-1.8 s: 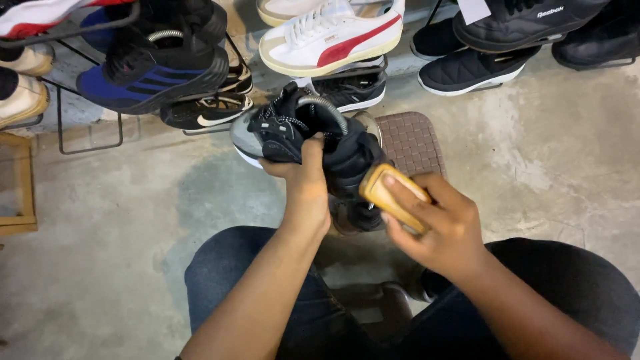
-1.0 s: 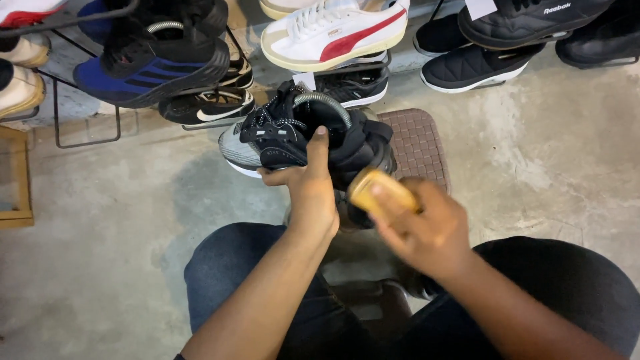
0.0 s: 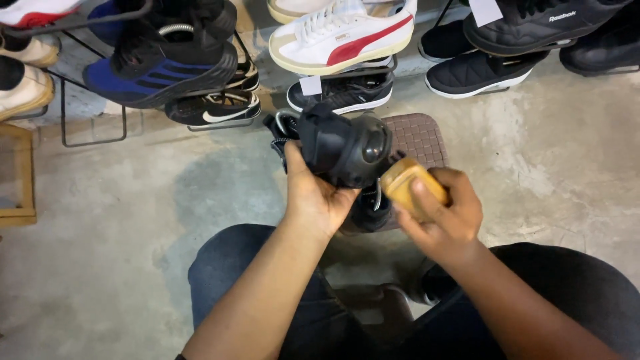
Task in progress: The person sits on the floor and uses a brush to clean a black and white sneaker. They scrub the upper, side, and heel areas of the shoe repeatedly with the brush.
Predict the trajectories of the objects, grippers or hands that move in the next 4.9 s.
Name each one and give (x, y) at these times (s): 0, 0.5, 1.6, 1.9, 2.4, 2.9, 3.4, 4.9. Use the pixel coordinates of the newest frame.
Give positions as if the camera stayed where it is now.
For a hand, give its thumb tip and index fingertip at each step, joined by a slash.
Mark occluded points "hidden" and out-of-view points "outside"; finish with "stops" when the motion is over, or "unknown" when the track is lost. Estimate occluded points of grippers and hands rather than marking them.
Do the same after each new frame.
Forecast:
black, grey and white Nike sneaker: (335, 146) (347, 148) (332, 144) (336, 147) (324, 140) (320, 140) (329, 141) (345, 152)
wooden shoe brush: (412, 187) (404, 208) (414, 196) (401, 209) (413, 189) (423, 178) (421, 190) (414, 220)
left hand: (299, 126)/(331, 134) (317, 126)/(341, 141) (315, 124)/(306, 132) (318, 132)/(306, 138) (330, 128)/(275, 145) (330, 139)/(273, 144) (324, 125)/(289, 121) (325, 132)/(346, 136)
right hand: (402, 203)/(413, 181) (397, 220)/(405, 203) (408, 211)/(414, 179) (395, 220)/(395, 197) (403, 203)/(412, 172) (416, 189)/(431, 153) (413, 209)/(428, 167) (398, 237)/(414, 206)

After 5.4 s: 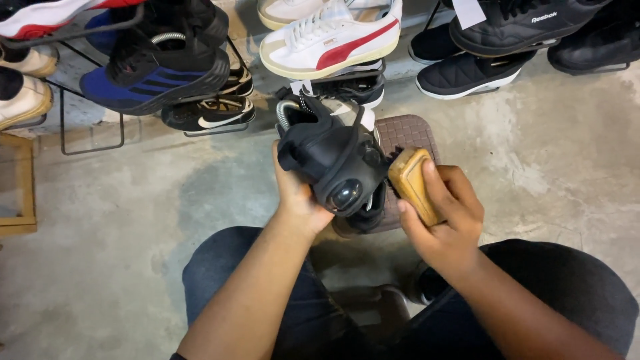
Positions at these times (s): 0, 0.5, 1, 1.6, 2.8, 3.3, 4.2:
black, grey and white Nike sneaker: (333, 155) (330, 154) (342, 154) (358, 145) (356, 141) (353, 149) (380, 166)
wooden shoe brush: (416, 185) (380, 219) (413, 190) (401, 220) (411, 188) (416, 175) (411, 216)
left hand: (316, 141)/(337, 144) (322, 144)/(342, 148) (320, 148)/(339, 152) (338, 148)/(363, 155) (350, 153)/(321, 109) (330, 141)/(345, 141) (336, 149)/(357, 145)
right hand: (405, 197)/(425, 161) (380, 233)/(377, 220) (406, 204)/(422, 167) (389, 241)/(403, 200) (403, 204)/(424, 161) (408, 189)/(424, 152) (399, 238)/(409, 206)

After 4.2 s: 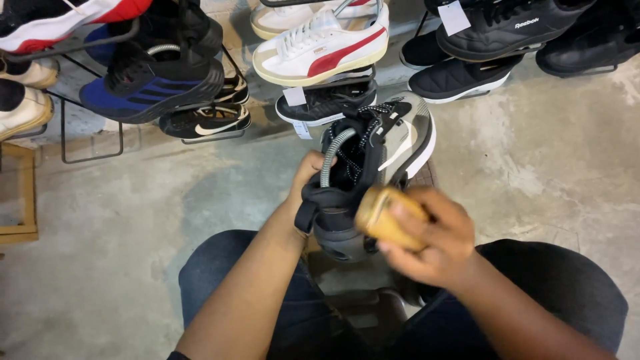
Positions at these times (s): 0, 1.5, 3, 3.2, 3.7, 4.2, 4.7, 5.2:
black, grey and white Nike sneaker: (365, 170) (404, 158) (366, 170) (377, 160) (376, 160) (369, 161) (362, 150) (355, 146)
wooden shoe brush: (393, 217) (511, 141) (383, 176) (376, 187) (388, 170) (389, 168) (369, 205) (362, 203)
left hand: (322, 154)/(343, 150) (355, 161)/(343, 144) (325, 161)/(349, 175) (340, 175)/(352, 182) (344, 182)/(360, 173) (338, 180)/(346, 174) (328, 167)/(331, 164) (321, 162)/(324, 160)
right hand: (382, 239)/(390, 207) (499, 132)/(473, 124) (384, 190)/(384, 156) (375, 201)/(373, 166) (386, 182)/(388, 148) (385, 180)/(390, 145) (367, 216)/(360, 181) (360, 215)/(365, 201)

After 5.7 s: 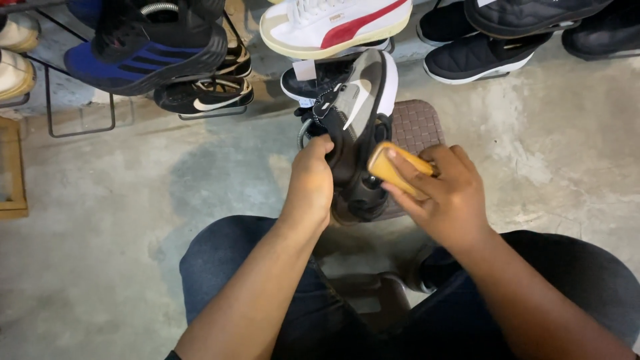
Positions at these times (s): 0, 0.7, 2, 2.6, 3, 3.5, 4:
black, grey and white Nike sneaker: (357, 125) (364, 124) (389, 119) (380, 119) (396, 126) (405, 129) (392, 122)
wooden shoe brush: (400, 170) (397, 185) (423, 156) (392, 196) (398, 186) (384, 196) (396, 171)
left hand: (337, 134)/(334, 132) (349, 128)/(336, 130) (354, 137)/(361, 146) (350, 127)/(347, 126) (357, 135)/(370, 140) (360, 135)/(372, 152) (346, 126)/(360, 138)
right hand: (392, 181)/(392, 157) (393, 198)/(392, 179) (414, 165)/(422, 133) (386, 211)/(384, 185) (388, 199)/(391, 175) (377, 212)/(375, 194) (389, 185)/(395, 167)

